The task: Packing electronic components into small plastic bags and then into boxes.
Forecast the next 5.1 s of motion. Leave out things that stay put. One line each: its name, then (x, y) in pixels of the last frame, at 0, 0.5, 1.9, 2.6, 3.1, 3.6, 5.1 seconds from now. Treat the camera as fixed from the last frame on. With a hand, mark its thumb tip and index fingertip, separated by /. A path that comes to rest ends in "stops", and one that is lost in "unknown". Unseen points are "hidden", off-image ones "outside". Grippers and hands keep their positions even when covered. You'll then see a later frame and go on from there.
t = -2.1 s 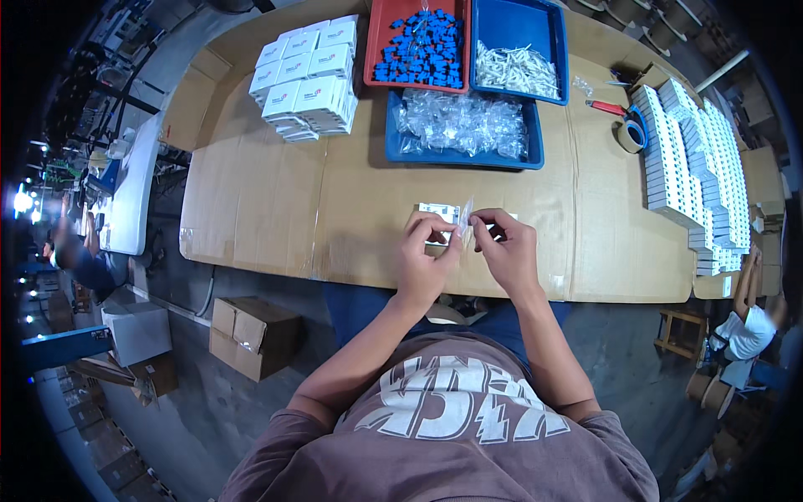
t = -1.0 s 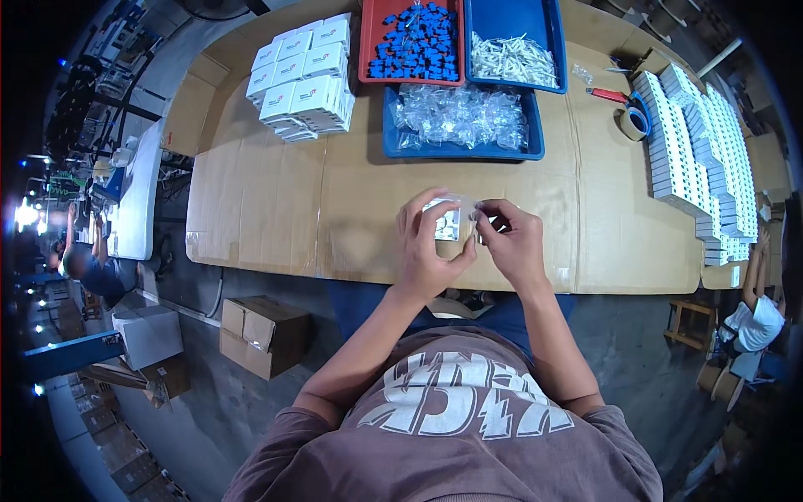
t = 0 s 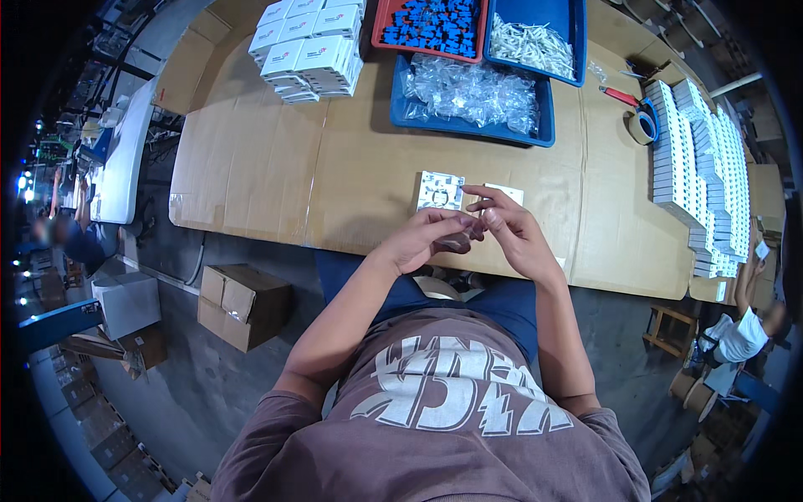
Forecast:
small clear plastic bag: (467, 227) (469, 229) (419, 227) (416, 239) (415, 238) (437, 198) (444, 238)
small metal screw: hidden hidden hidden hidden (536, 21) (508, 126) hidden
left hand: (464, 220)/(476, 225) (464, 210)/(482, 222) (413, 206)/(436, 223) (415, 216)/(430, 242) (414, 216)/(430, 240) (421, 178)/(450, 192) (438, 218)/(459, 224)
right hand: (484, 212)/(471, 223) (477, 214)/(472, 226) (537, 121)/(536, 115) (525, 31)/(523, 27) (532, 23)/(537, 21) (516, 121)/(512, 114) (487, 188)/(478, 190)

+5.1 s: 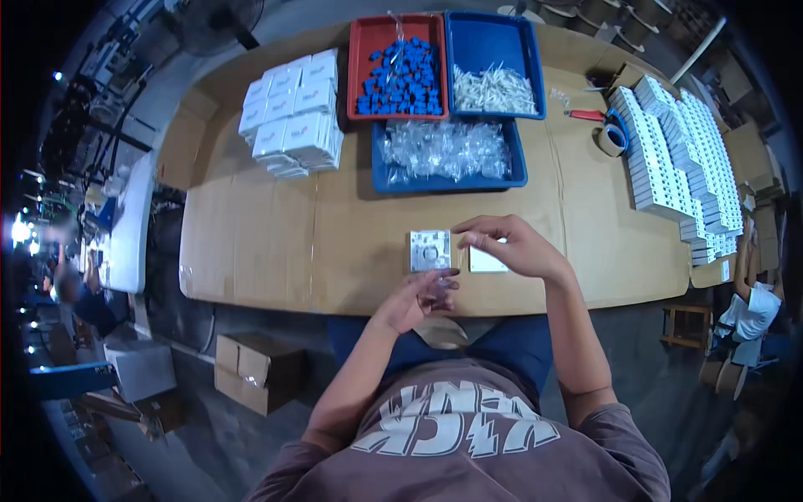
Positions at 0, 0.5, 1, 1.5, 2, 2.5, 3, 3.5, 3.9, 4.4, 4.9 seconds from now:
small clear plastic bag: (438, 289) (407, 284) (411, 287) (412, 282) (410, 285) (459, 253) (445, 257) (441, 262) (448, 254) (431, 267) (433, 255)
small white plastic piece: hidden hidden hidden hidden (491, 106) (489, 229) (442, 238) hidden hidden hidden hidden
left hand: (430, 271)/(451, 273) (394, 273)/(418, 285) (397, 269)/(421, 282) (398, 263)/(421, 277) (400, 268)/(422, 278) (448, 231)/(474, 237) (432, 237)/(457, 243) (433, 238)/(454, 240) (433, 236)/(456, 238) (422, 255)/(442, 257) (428, 246)/(444, 249)
right hand: (467, 238)/(460, 240) (470, 74)/(469, 68) (465, 66)/(465, 63) (460, 70)/(463, 67) (498, 110)/(491, 101) (498, 222)/(498, 217) (459, 243)/(452, 236) (438, 246)/(430, 248) (440, 236)/(431, 241) (524, 76)/(520, 71) (515, 73)/(516, 73)

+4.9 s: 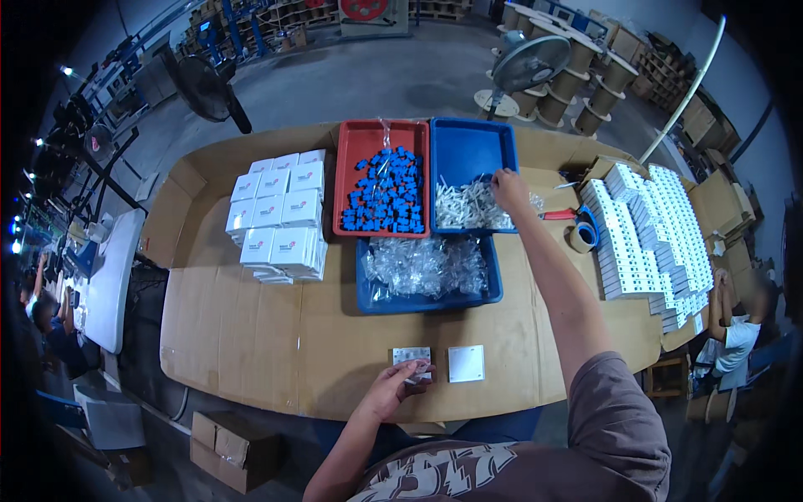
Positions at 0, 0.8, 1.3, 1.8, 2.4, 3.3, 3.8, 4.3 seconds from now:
small clear plastic bag: (415, 371) (435, 368) (443, 387) (436, 386) (416, 380) (423, 374) (435, 379) (436, 398)
small metal screw: hidden (462, 336) (446, 380) hidden hidden hidden hidden hidden
small white plastic piece: hidden hidden hidden hidden hidden (491, 219) (439, 367) hidden
left hand: (411, 365)/(426, 365) (419, 353)/(448, 356) (432, 370)/(455, 372) (424, 367)/(445, 362) (402, 371)/(427, 369) (411, 360)/(436, 359) (420, 364)/(446, 363) (428, 383)/(448, 383)
right hand: (495, 183)/(495, 183) (470, 332)/(469, 325) (455, 380)/(446, 373) (433, 390)/(429, 381) (488, 203)/(487, 203) (499, 216)/(491, 217) (449, 367)/(449, 358) (445, 399)/(433, 393)

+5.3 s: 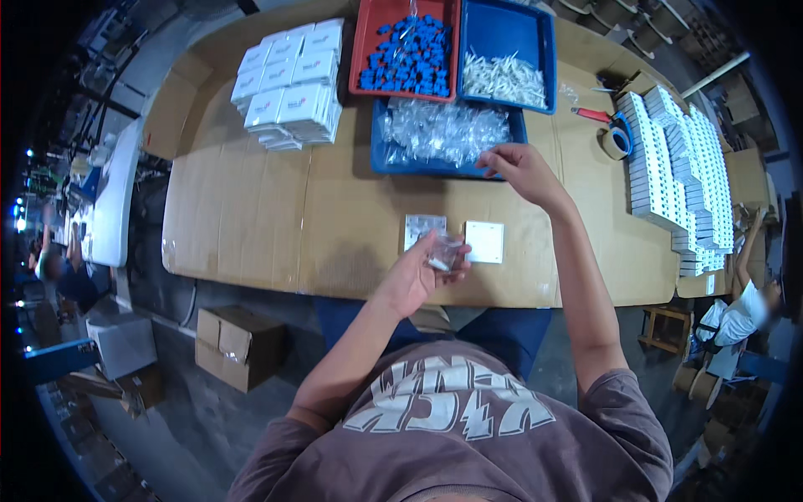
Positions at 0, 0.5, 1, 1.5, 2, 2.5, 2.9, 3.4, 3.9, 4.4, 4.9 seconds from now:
small clear plastic bag: (444, 254) (432, 251) (434, 244) (454, 229) (458, 232) (445, 245) (451, 235) (438, 238) stops
thin translucent sleeve: hidden hidden (529, 25) (525, 122) (461, 216) hidden hidden hidden hidden hidden hidden
left hand: (428, 232)/(458, 239) (418, 234)/(444, 238) (420, 227)/(448, 232) (436, 209)/(470, 215) (440, 212)/(473, 216) (439, 221)/(459, 233) (446, 233)/(452, 232) (426, 231)/(426, 220) stops
right hand: (486, 156)/(481, 162) (517, 54)/(525, 58) (541, 25)/(538, 28) (558, 120)/(558, 112) (477, 212)/(477, 205) (467, 248)/(466, 235) (469, 237)/(472, 227) (459, 237)/(459, 213) (461, 228)/(457, 222) (451, 228)/(449, 224) (455, 225)/(450, 222)

